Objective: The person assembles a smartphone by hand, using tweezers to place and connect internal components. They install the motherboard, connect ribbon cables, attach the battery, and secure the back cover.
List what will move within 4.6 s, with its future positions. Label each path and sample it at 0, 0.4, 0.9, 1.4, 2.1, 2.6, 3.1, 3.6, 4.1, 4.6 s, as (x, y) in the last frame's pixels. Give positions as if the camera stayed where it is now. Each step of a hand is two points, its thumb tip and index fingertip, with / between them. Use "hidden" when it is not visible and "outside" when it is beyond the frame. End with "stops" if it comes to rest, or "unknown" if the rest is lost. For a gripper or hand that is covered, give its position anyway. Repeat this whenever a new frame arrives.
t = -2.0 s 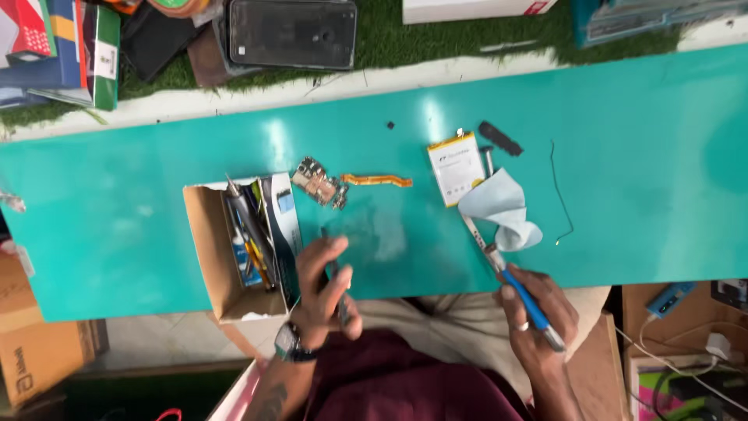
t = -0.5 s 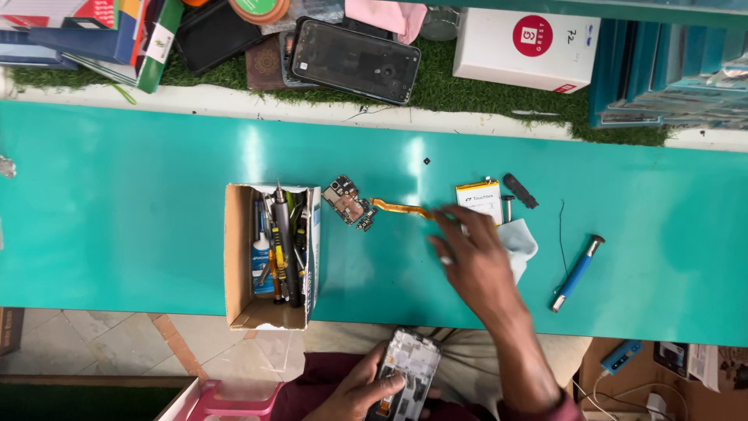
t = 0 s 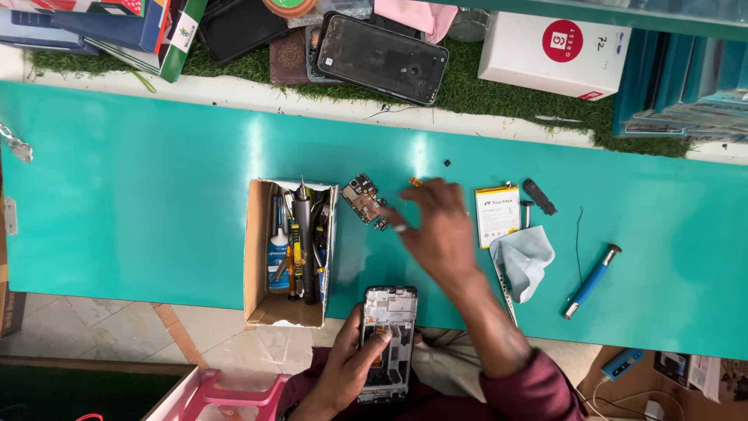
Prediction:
open smartphone frame: (387, 344) (377, 339) (422, 326) (460, 345) (425, 343) (443, 343) (475, 364) stops
motherboard with copper foil: (363, 198) (377, 186) (462, 294) (462, 320) (428, 323) (452, 334) (485, 357) stops
left hand: (386, 332)/(391, 308) (368, 318)/(385, 297) (411, 328)/(410, 273) (452, 343)/(444, 293) (415, 327)/(419, 316) (438, 338)/(441, 327) (472, 358)/(473, 346) stops
right hand: (386, 212)/(406, 192) (379, 199)/(393, 187) (482, 306)/(494, 274) (485, 338)/(497, 314) (467, 183)/(459, 176) (480, 298)/(481, 286) (503, 321)/(499, 305) (518, 312)/(505, 304) (499, 326)/(496, 310) (502, 327)/(506, 310)

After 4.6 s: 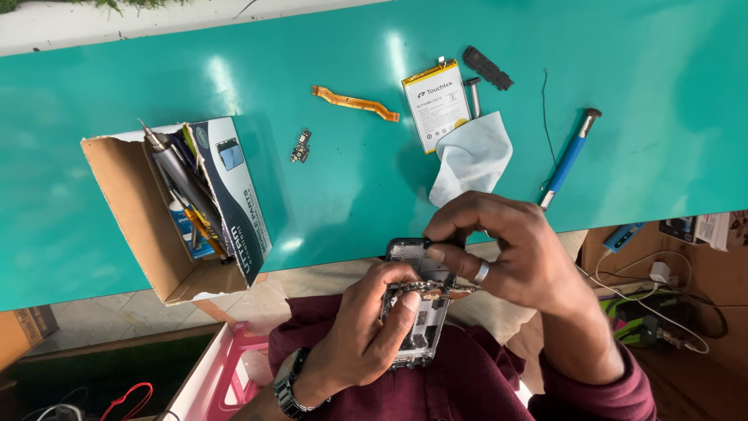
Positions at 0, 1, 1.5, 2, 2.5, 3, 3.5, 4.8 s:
open smartphone frame: (418, 304) (340, 269) (354, 276) (390, 263) (400, 266) (382, 236) (381, 207) (365, 201)
motherboard with copper foil: (432, 290) (396, 162) (363, 123) stops
light blue cloth: (472, 157) (472, 157) (540, 86) (512, 85) stops
silver tweezers: (460, 182) (460, 182) (460, 182) (512, 205) (484, 270) (438, 231) (430, 203) (460, 202)
left hand: (412, 297)/(415, 278) (343, 253)/(325, 208) (354, 260)/(330, 205) (386, 236)/(364, 184) (395, 248)/(374, 190) (382, 221)/(358, 165) (386, 195)/(368, 150) (373, 191)/(386, 183)
right hand: (438, 254)/(439, 231) (401, 168)/(408, 136) (528, 161)/(544, 134) (502, 215)/(504, 198) (452, 254)/(464, 234) (407, 213)/(413, 211) (404, 186)/(410, 191) (436, 206)/(441, 191)

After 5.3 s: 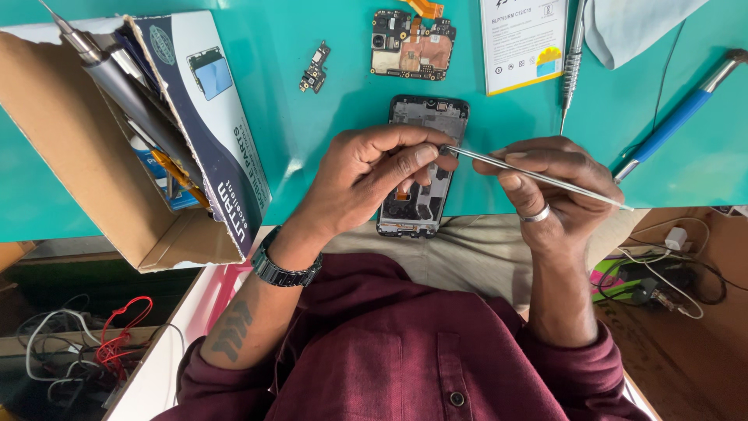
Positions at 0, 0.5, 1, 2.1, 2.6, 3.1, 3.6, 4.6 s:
open smartphone frame: (421, 170) (415, 161) stops
tiny black component: (445, 150) (430, 101) (425, 102) hidden hidden hidden hidden hidden
silver tweezers: (539, 178) (522, 122) (509, 125) (506, 146) (499, 150) (480, 158) (473, 162) (439, 18)
left hand: (428, 152)/(448, 141) (404, 147)/(380, 95) (402, 150)/(380, 104) (403, 148)/(381, 104) (402, 148)/(381, 104) (400, 146)/(382, 103) stops
right hand: (508, 178)/(517, 167) (487, 122)/(505, 104) (470, 123)/(487, 108) (469, 131)/(482, 122) (458, 128)/(472, 119) (449, 134)/(457, 127) (446, 132)/(451, 131) (428, 71)/(462, 21)

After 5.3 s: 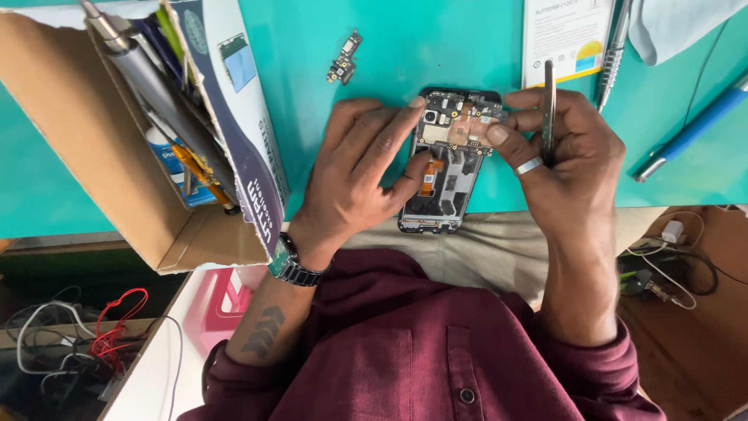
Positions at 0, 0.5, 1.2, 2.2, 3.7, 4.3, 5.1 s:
open smartphone frame: (448, 161) (444, 159) (441, 162) (435, 164) (487, 230) (499, 236) (485, 239)
motherboard with copper foil: (462, 122) (456, 118) (450, 118) (444, 121) (501, 218) (512, 225) (491, 221)
silver tweezers: (548, 115) (537, 112) (473, 154) (446, 196) (560, 188) (561, 185) (547, 186)
left hand: (425, 150)/(419, 99) (423, 153)/(427, 114) (422, 154)/(418, 132) (419, 161)/(416, 145) (490, 253)/(487, 209) (500, 258)/(501, 219) (481, 249)/(476, 200)
right hand: (494, 130)/(515, 102) (482, 123)/(508, 114) (471, 147)/(474, 119) (478, 153)/(458, 136) (520, 227)/(513, 200) (530, 233)/(518, 211) (504, 220)/(502, 192)

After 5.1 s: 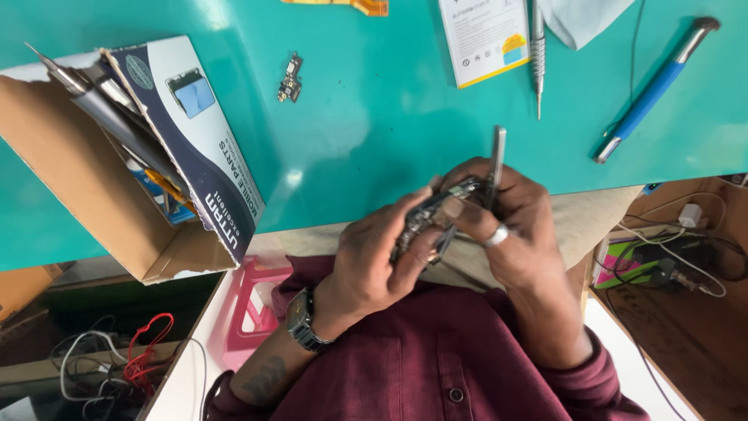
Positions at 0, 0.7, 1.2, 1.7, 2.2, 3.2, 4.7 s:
open smartphone frame: (435, 222) (388, 224) (431, 239) (437, 228) (439, 225) (445, 250) (389, 217)
motherboard with copper foil: (442, 206) (374, 172) (433, 203) (440, 195) (444, 204) (458, 243) (381, 172)
silver tweezers: (496, 167) (443, 75) stops
left hand: (433, 233)/(419, 185) (356, 198)/(347, 147) (406, 240)/(379, 164) (415, 235)/(389, 164) (421, 249)/(396, 181) (423, 263)/(417, 203) (363, 213)/(327, 150)
right hand: (451, 202)/(451, 177) (421, 202)/(438, 154) (423, 263)/(436, 232) (445, 244)/(446, 226) (446, 239)/(457, 221) (442, 269)/(458, 212) (444, 190)/(439, 139)

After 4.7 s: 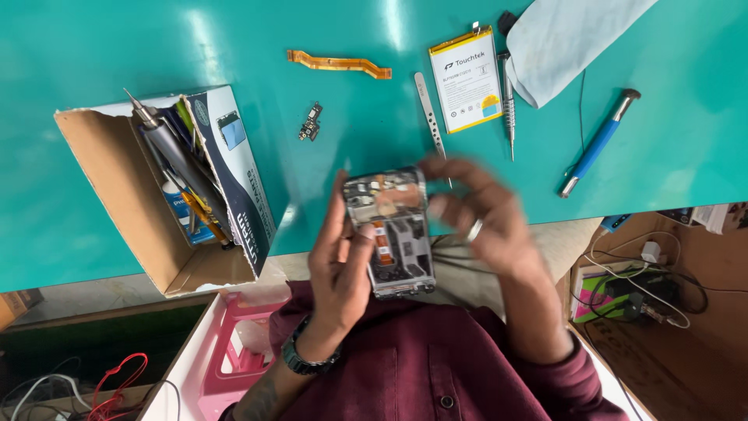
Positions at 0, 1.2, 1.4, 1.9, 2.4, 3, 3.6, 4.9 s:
open smartphone frame: (392, 234) (431, 227) (436, 227) (437, 223) (409, 215) (382, 197) (381, 193) (457, 228)
motherboard with copper foil: (385, 196) (430, 193) (434, 192) (433, 187) (402, 182) (370, 161) (372, 156) (460, 222)
white and yellow battery: (466, 80) (432, 252) (439, 251) (437, 243) (430, 262) (465, 75) stops
orange ribbon cable: (339, 63) (339, 63) (339, 63) (339, 63) (339, 63) (339, 63) (416, 162) hidden
left hand: (369, 231)/(340, 178) (408, 223)/(385, 165) (418, 223)/(388, 165) (420, 220)/(396, 166) (384, 209)/(378, 168) (359, 190)/(350, 159) (363, 189)/(342, 150) (456, 253)/(428, 224)
right hand: (438, 209)/(433, 170) (446, 265)/(468, 228) (453, 273)/(482, 232) (440, 279)/(478, 225) (463, 256)/(472, 248) (445, 25)/outside (418, 133)/(405, 116) (475, 239)/(481, 227)

